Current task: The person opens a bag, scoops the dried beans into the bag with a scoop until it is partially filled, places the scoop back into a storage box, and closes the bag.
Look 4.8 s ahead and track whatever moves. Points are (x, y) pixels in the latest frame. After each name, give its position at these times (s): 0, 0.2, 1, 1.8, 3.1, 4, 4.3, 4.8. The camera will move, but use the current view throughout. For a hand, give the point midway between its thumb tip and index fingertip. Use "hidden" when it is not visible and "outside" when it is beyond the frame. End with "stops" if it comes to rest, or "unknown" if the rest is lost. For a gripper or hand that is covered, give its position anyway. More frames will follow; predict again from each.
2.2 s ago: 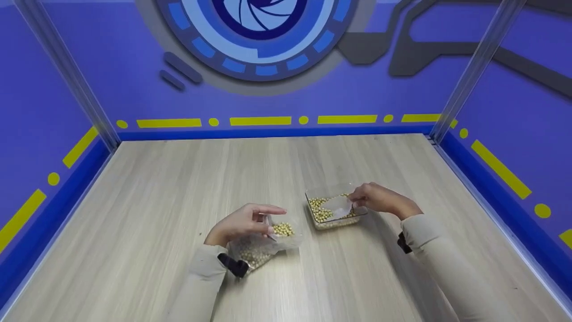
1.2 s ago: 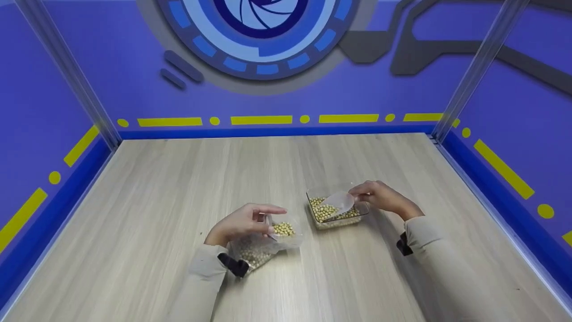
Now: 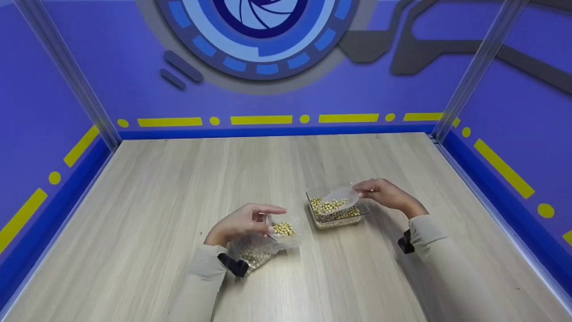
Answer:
translucent plastic scoop: (339, 199) (337, 197) (321, 198) (303, 210) (301, 204) (306, 199) (312, 198) (330, 196)
right hand: (358, 195) (358, 192) (341, 193) (326, 201) (324, 194) (328, 187) (334, 188) (350, 189)

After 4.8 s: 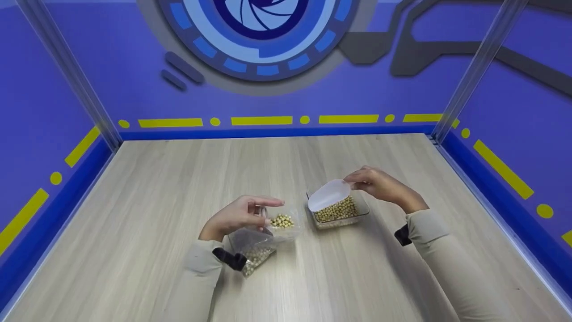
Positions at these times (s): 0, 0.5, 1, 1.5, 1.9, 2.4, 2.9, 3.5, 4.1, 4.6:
clear zip bag of beans: (264, 239) (263, 239) (263, 239) (263, 240) (263, 240) (265, 240) (265, 239) (267, 234) (277, 227) (287, 214)
translucent plastic scoop: (330, 195) (338, 200) (337, 205) (329, 209) stops
left hand: (279, 217) (280, 219) (280, 220) (279, 221) (279, 219) (274, 218) (274, 210) (269, 205) (269, 198) (273, 197)
right hand: (350, 189) (357, 196) (355, 200) (355, 195) (330, 208) (307, 240) (305, 240) (305, 229) (312, 208) (320, 200)

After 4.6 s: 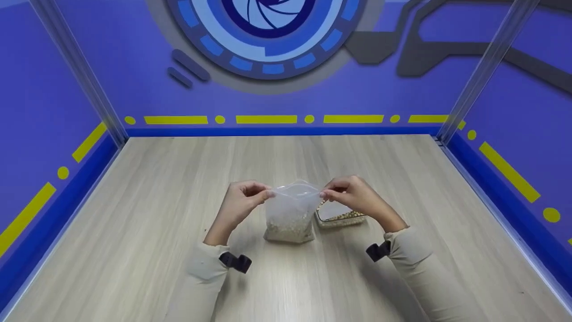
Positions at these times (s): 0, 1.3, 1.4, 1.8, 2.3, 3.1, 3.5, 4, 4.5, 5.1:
left hand: (277, 196) (281, 196) (282, 196) (282, 198) (283, 196) (285, 197) (289, 197) stops
right hand: (324, 199) (321, 197) (321, 197) (321, 197) (318, 197) (315, 198) (311, 198) (310, 199) (302, 200) (299, 199)

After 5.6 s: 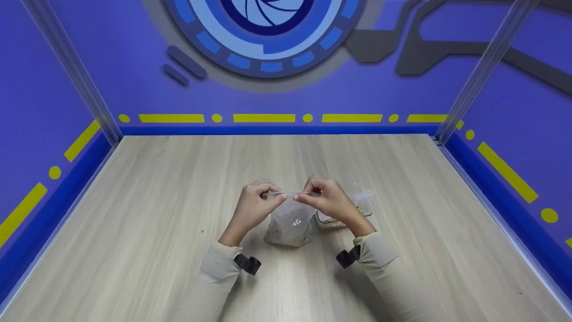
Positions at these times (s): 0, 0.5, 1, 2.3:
clear zip bag of beans: (290, 220) (291, 217) (290, 215) (289, 205)
left hand: (288, 199) (283, 197) (276, 194) (269, 184)
right hand: (304, 202) (311, 201) (320, 198) (320, 180)

